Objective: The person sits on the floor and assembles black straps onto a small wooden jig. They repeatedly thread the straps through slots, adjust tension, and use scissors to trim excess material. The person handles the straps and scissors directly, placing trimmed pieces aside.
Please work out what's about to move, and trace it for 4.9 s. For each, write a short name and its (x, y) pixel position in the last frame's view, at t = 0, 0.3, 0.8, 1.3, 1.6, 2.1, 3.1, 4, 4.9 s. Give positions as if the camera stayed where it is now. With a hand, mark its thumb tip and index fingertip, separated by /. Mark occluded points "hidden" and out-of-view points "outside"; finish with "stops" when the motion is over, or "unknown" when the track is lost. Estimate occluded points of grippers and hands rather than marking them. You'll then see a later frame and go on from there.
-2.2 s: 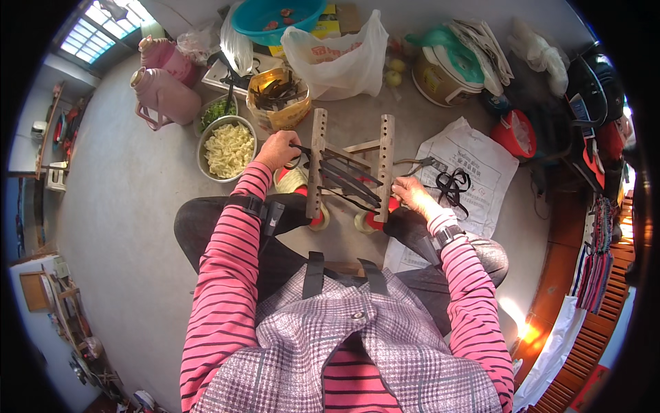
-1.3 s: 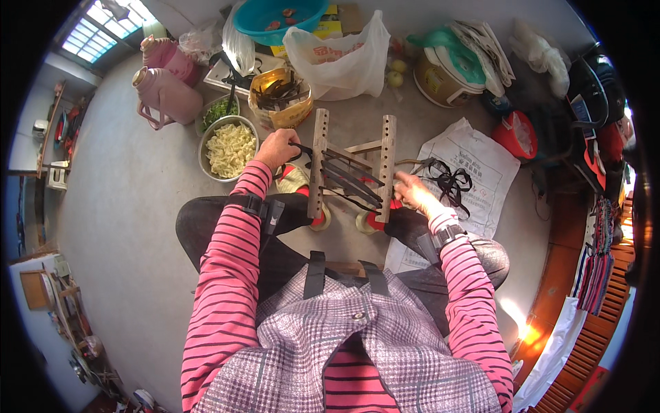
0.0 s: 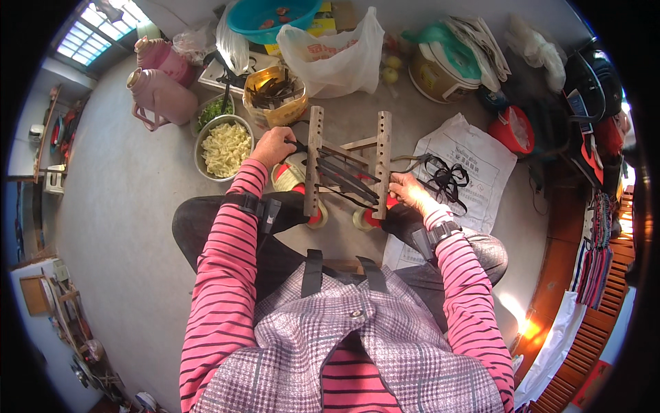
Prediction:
right hand: (390, 186)/(386, 187) (432, 173)/(431, 174) (503, 173)/(501, 177) (395, 179)/(389, 173) (412, 174)/(411, 173) (503, 164)/(504, 161) (453, 171)/(454, 171) (406, 169)/(403, 172) (395, 186)/(396, 191)

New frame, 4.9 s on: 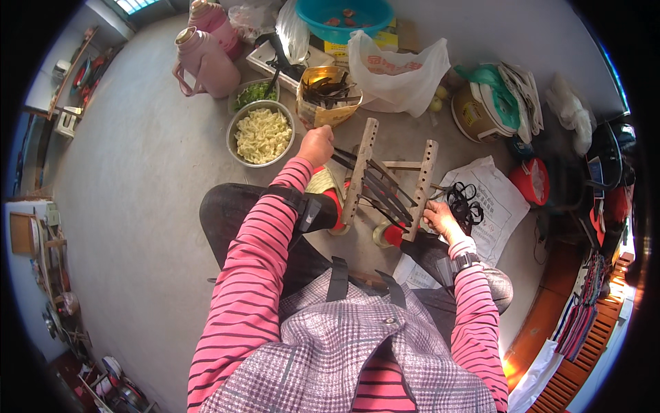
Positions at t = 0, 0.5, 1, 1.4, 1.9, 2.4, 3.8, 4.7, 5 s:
left hand: (331, 147)/(331, 138) (335, 142)/(332, 143) (347, 155)/(348, 151) (349, 157)/(347, 151) (352, 152)/(351, 158) (365, 171)/(353, 166) (360, 171)/(349, 168) (359, 171)/(347, 166) (360, 164)/(350, 166)
right hand: (424, 212)/(423, 217) (426, 212)/(428, 214) (448, 213)/(449, 217) (460, 216)/(460, 216) (471, 219)/(472, 215) (423, 213)/(416, 213) (433, 210)/(434, 210) (411, 213)/(420, 217) (424, 205)/(427, 206)

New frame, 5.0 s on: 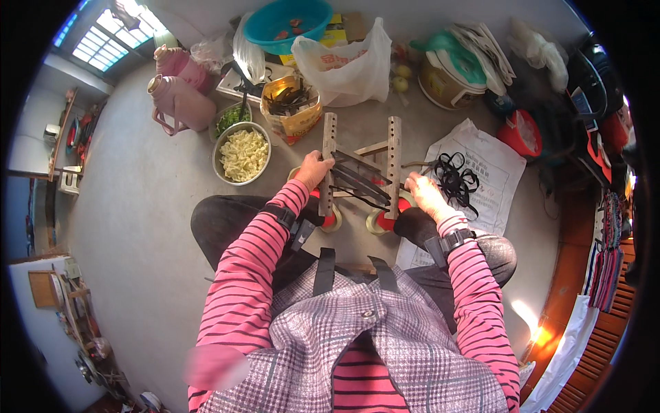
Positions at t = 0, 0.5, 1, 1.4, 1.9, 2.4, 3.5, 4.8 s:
long black strap: (362, 181) (360, 182) (358, 183) (373, 193) (371, 196) (372, 197) (361, 180) (364, 180)
left hand: (333, 159)/(326, 163) (331, 154)/(323, 161) (332, 153)/(323, 140) (378, 177)/(377, 176) (380, 178)/(375, 178) (382, 181)/(379, 180) (335, 160)/(321, 157) (339, 171)/(332, 145)
right hand: (403, 182)/(408, 183) (411, 181)/(409, 184) (429, 180)/(425, 180) (423, 185)/(419, 186) (408, 181)/(406, 180) (398, 186)/(398, 185) (393, 184)/(403, 187) (412, 182)/(419, 182)

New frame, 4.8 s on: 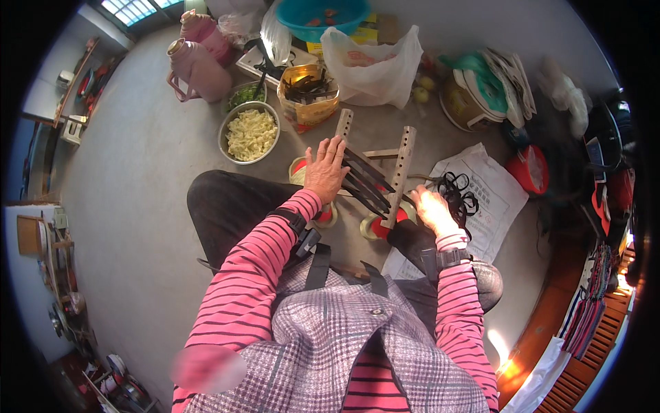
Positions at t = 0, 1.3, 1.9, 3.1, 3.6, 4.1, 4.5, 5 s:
long black strap: (367, 183) (347, 174) (347, 173) (345, 172) (345, 171) (344, 170) (376, 190) (362, 177)
left hand: (345, 169)/(342, 143) (388, 184)/(389, 182) (388, 185)/(387, 181) (386, 185)/(388, 176) (388, 186)/(388, 179) (384, 181)/(385, 179) (368, 169)/(369, 166) (382, 219)/(382, 209)
right hand: (414, 194)/(421, 196) (409, 194)/(407, 192) (407, 196)/(405, 193) (404, 197)/(400, 194) (399, 191)/(399, 185) (406, 189)/(406, 175) (399, 181)/(397, 176) (392, 186)/(387, 180)

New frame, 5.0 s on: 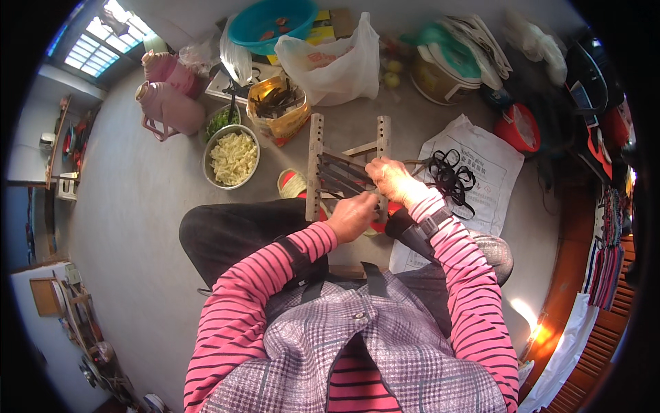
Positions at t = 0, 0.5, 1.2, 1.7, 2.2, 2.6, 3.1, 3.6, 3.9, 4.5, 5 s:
left hand: (375, 215)/(372, 205) (378, 222)/(384, 209) (353, 196)/(358, 192) (311, 152)/(312, 143) (317, 152)/(320, 145) (317, 152)/(320, 146) (317, 151)/(320, 145) (313, 146)/(313, 139) (312, 149)/(314, 143) (311, 150)/(312, 146) (283, 162)/(286, 164)
right hand: (378, 180)/(372, 174) (349, 163)/(351, 164) (348, 112)/(342, 109) (352, 145)/(355, 143) (352, 148)/(353, 145) (352, 151)/(353, 148) (353, 147)/(354, 148) (336, 140)/(337, 139) (336, 143)/(338, 137) (341, 146)/(343, 139) (384, 156)/(389, 124)

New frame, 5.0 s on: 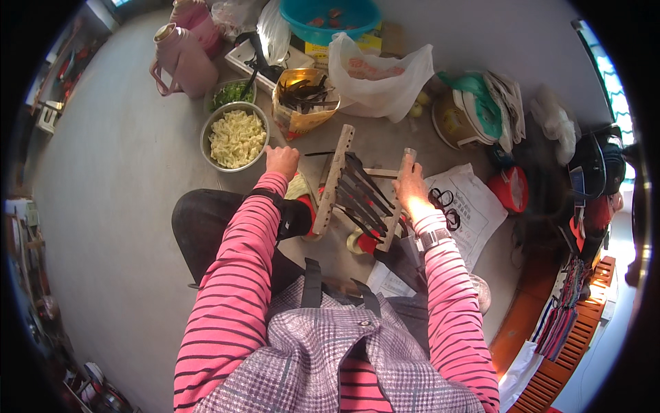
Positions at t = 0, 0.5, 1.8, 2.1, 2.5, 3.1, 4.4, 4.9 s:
long black strap: (361, 193) (361, 192) (363, 188) (362, 188) (359, 188) (354, 186) (340, 163) (330, 159)
left hand: (291, 159)/(292, 161) (326, 157)/(333, 145) (297, 120)/(304, 125) (308, 112)/(313, 122) (289, 111)/(297, 117) (122, 106)/(125, 111) (227, 170)/(230, 174) (215, 171)/(219, 176)
right hand: (396, 184)/(410, 156) (399, 195)/(414, 169) (396, 195)/(412, 172) (397, 196)/(412, 173) (395, 196)/(411, 173) (396, 196)/(412, 171) (408, 201)/(418, 175) (408, 203)/(419, 178)

